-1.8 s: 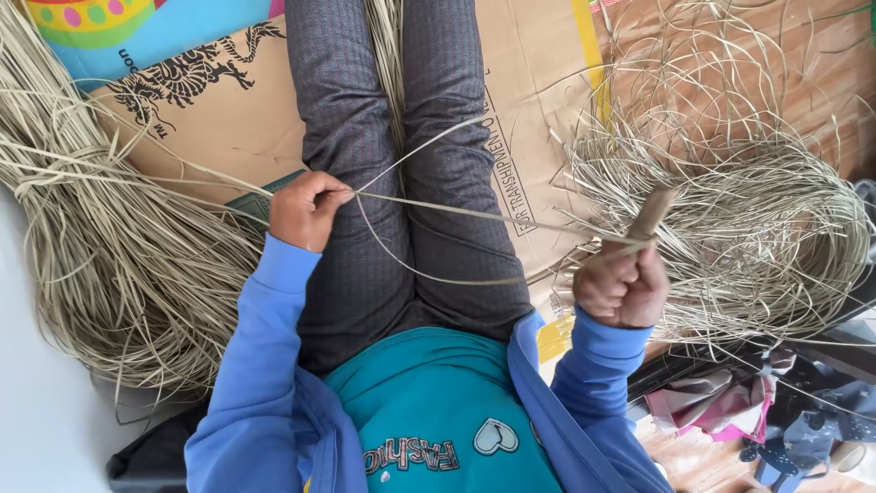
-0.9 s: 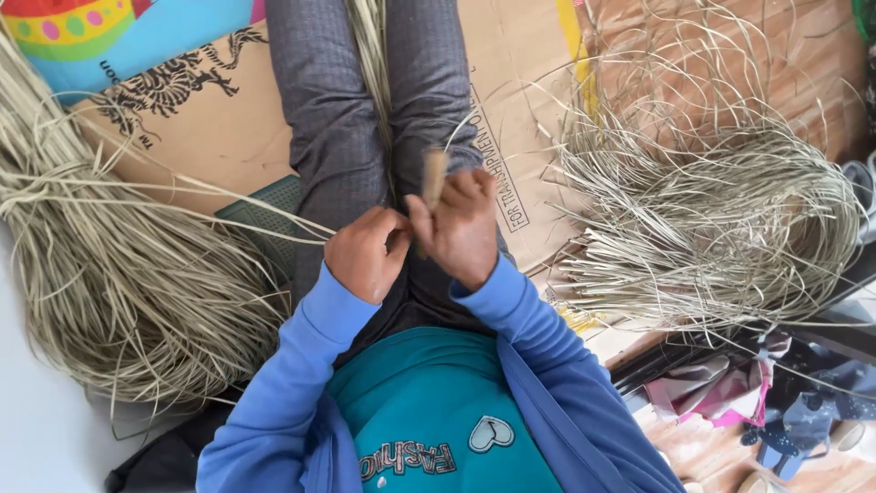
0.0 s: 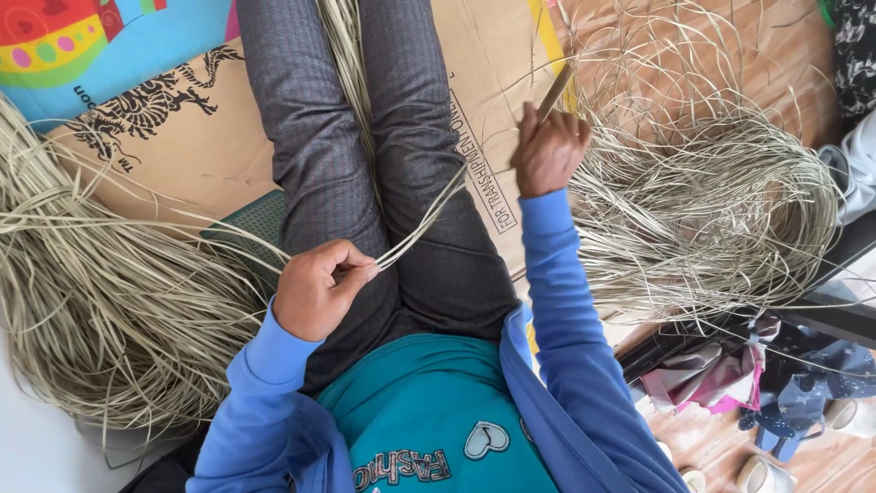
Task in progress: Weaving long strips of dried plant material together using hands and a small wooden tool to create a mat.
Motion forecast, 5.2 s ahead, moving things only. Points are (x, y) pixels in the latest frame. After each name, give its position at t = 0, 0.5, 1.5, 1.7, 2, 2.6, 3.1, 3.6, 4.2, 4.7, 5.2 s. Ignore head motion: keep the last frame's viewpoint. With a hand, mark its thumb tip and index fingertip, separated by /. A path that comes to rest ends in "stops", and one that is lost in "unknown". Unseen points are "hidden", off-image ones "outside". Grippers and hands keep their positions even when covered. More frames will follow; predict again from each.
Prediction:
flat wooden scraping stick: (543, 110) (399, 192) (391, 215) (385, 207) (469, 114) (386, 209) (511, 94) (472, 197) (398, 223) (561, 209) (417, 241)
small bunch of dried plant strips: (376, 264) (402, 249) (397, 264) (402, 259) (392, 284) (393, 263) (366, 293) (376, 234) (393, 235) (324, 211) (380, 218)
left hand: (372, 271)/(370, 269) (400, 253)/(395, 254) (393, 271)/(385, 267) (401, 267)/(393, 269) (397, 291)/(390, 296) (389, 271)/(382, 270) (361, 300)/(360, 300) (376, 236)/(372, 233) (390, 235)/(390, 236) (322, 212)/(315, 213) (375, 218)/(374, 216)
right hand: (526, 104)/(534, 129) (387, 198)/(414, 212) (377, 229)/(399, 237) (375, 218)/(400, 227) (463, 111)/(476, 138) (370, 229)/(393, 234) (503, 94)/(508, 120) (469, 215)/(464, 192) (405, 226)/(405, 255) (581, 192)/(568, 238) (423, 256)/(423, 275)

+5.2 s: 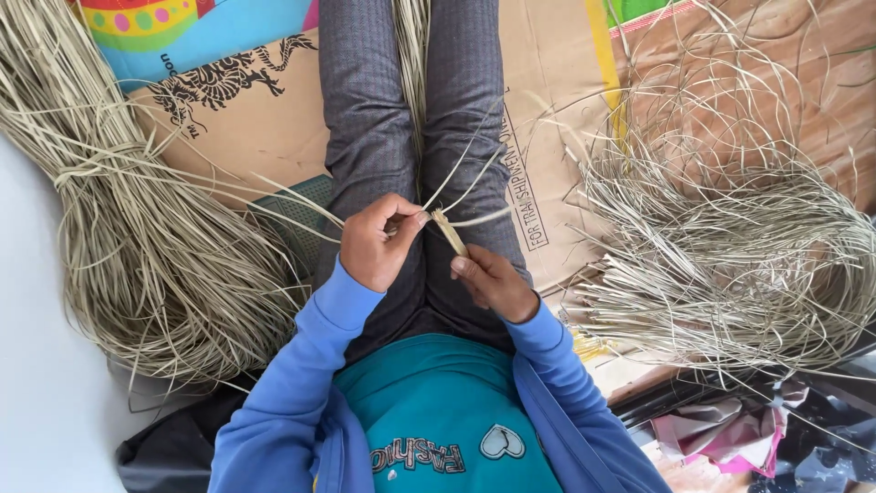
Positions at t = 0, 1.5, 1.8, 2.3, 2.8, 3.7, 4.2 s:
flat wooden scraping stick: (456, 242) (626, 216) (458, 252) (445, 211) (441, 225) (554, 199) (480, 206)
small bunch of dried plant strips: (426, 215) (362, 208) (402, 213) (431, 228) (436, 245) (333, 164) (469, 221)
left hand: (423, 214)/(422, 211) (358, 211)/(349, 211) (403, 217)/(396, 212) (427, 236)/(425, 226) (431, 248)/(430, 239) (332, 136)/(334, 144) (472, 223)/(467, 210)
right hand: (460, 258)/(456, 277) (658, 197)/(630, 247) (462, 268)/(464, 286) (446, 230)/(439, 249) (453, 225)/(453, 265) (560, 206)/(537, 231) (482, 215)/(472, 243)

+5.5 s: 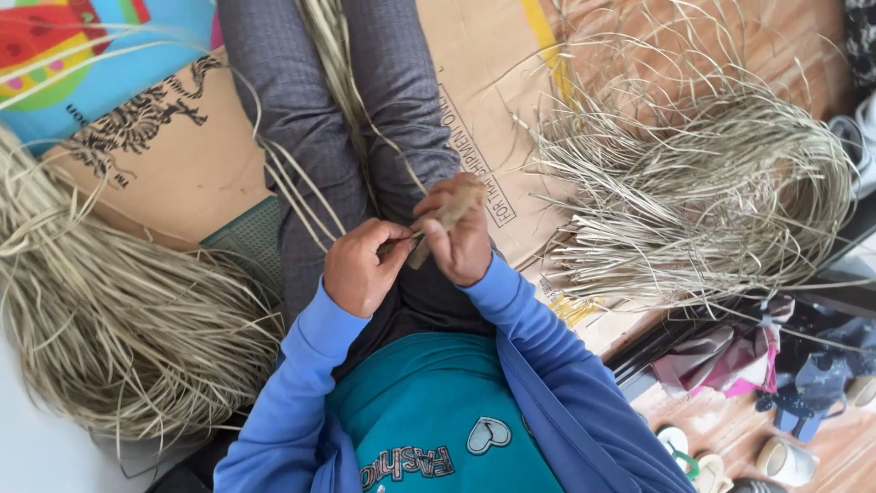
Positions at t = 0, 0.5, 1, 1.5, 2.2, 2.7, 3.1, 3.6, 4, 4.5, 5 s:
flat wooden scraping stick: (442, 223) (502, 122) (531, 155) (459, 163) (576, 112) (473, 214) (467, 209) (568, 126) (598, 121) (475, 216) (494, 222)
small bunch of dried plant strips: (412, 236) (405, 245) (403, 241) (418, 249) (392, 252) (431, 240) (441, 236) (428, 264) (400, 266) (410, 262) (410, 259)
left hand: (407, 240)/(406, 235) (406, 252)/(397, 250) (402, 249)/(396, 243) (418, 252)/(410, 251) (393, 263)/(385, 259) (428, 246)/(425, 242) (442, 254)/(433, 246) (425, 277)/(423, 267) (398, 274)/(394, 267) (408, 265)/(411, 263) (407, 264)/(409, 259)
right hand: (426, 222)/(414, 231) (487, 121)/(504, 146) (523, 145)/(511, 162) (440, 165)/(461, 191) (562, 104)/(569, 122) (457, 215)/(449, 215) (451, 206)/(451, 219) (555, 109)/(572, 147) (587, 112)/(597, 138) (453, 214)/(437, 230) (480, 217)/(455, 225)

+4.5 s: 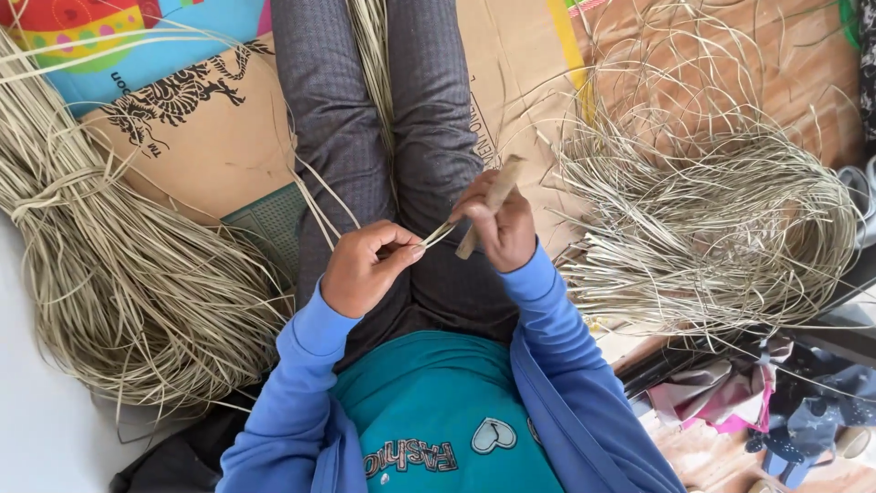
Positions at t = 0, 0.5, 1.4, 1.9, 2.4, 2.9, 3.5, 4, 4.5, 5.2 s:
flat wooden scraping stick: (489, 207) (505, 216) (453, 224) (447, 202) (543, 144) (553, 173) (463, 156) (570, 112) (441, 193) (564, 116)
small bunch of dried plant strips: (422, 246) (422, 244) (438, 254) (443, 250) (398, 265) (441, 251) (443, 262) (415, 282) (441, 267) (411, 283)
left hand: (419, 250)/(422, 248) (418, 249)/(420, 245) (430, 261)/(429, 253) (448, 251)/(438, 259) (422, 259)/(412, 281) (446, 248)/(432, 262) (458, 260)/(443, 275) (413, 286)/(410, 289) (435, 276)/(433, 278) (411, 287)/(409, 292)
right hand: (469, 202)/(450, 218) (493, 209)/(468, 217) (440, 219)/(454, 245) (434, 212)/(460, 231) (530, 143)/(543, 170) (554, 167)/(525, 169) (454, 162)/(471, 177) (566, 107)/(568, 126) (427, 202)/(443, 213) (559, 110)/(562, 129)

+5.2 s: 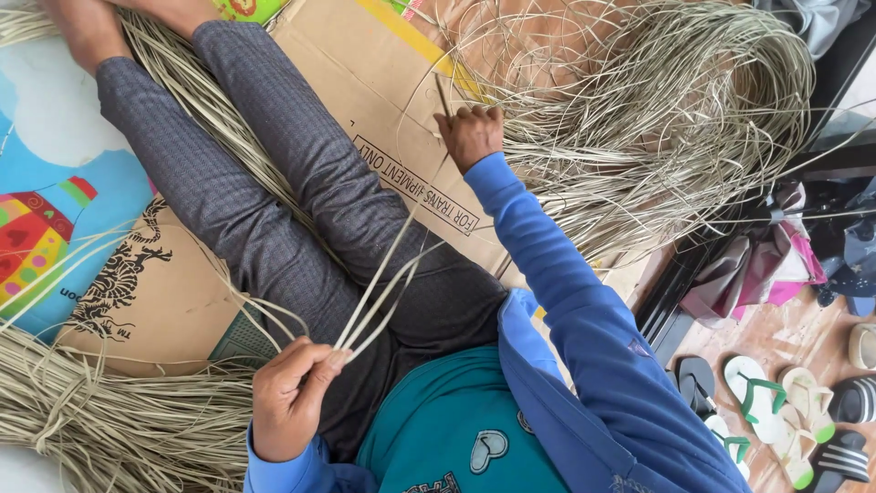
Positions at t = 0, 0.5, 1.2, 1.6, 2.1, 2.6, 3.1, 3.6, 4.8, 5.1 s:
flat wooden scraping stick: (446, 112) (326, 267) (453, 102) (384, 245) (368, 259) (357, 278) (481, 165) (355, 262) stops
small bunch of dried plant strips: (342, 355) (362, 316) (319, 370) (322, 293) (345, 284) (359, 290) (270, 297) (346, 273) (341, 281) (349, 285)
left hand: (343, 359)/(345, 363) (362, 325)/(362, 325) (317, 375)/(322, 383) (324, 291)/(331, 296) (336, 288)/(344, 293) (354, 293)/(358, 300) (272, 290)/(281, 292) (338, 280)/(345, 284) (332, 283)/(337, 282) (343, 287)/(349, 290)
right hand: (437, 111)/(453, 124) (318, 285)/(343, 279) (441, 108)/(458, 125) (389, 254)/(398, 243) (375, 267)/(389, 263) (368, 276)/(397, 303) (503, 156)/(485, 212) (366, 265)/(384, 291) (362, 267)/(373, 291) (356, 268)/(374, 292)

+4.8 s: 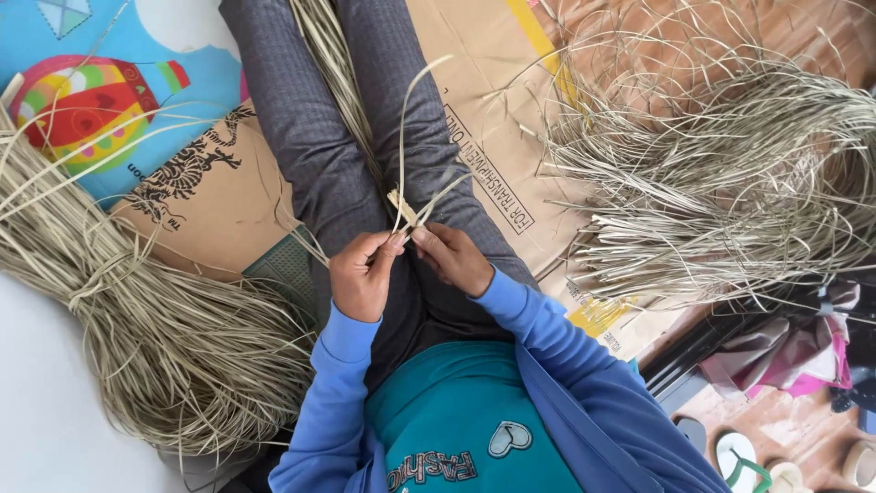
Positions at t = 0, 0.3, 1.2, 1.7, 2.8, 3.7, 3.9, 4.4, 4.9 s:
flat wooden scraping stick: (411, 219) (410, 222) (438, 222) (406, 226) (489, 220) (415, 229) (442, 208) (489, 200) (441, 217)
small bunch of dried plant strips: (401, 236) (407, 242) (391, 237) (403, 235) (351, 235) (400, 255) (368, 256) (258, 220) (438, 232)
left hand: (398, 234)/(401, 235) (407, 242)/(409, 247) (393, 238)/(394, 248) (398, 235)/(405, 250) (348, 232)/(356, 244) (395, 258)/(389, 273) (364, 259)/(363, 270) (244, 213)/(251, 200) (438, 236)/(433, 235)
right hand: (422, 229)/(422, 256) (417, 228)/(423, 257) (450, 230)/(441, 253) (419, 232)/(415, 266) (502, 210)/(479, 235) (426, 225)/(440, 264) (455, 208)/(463, 244) (496, 207)/(485, 226) (440, 230)/(442, 248)

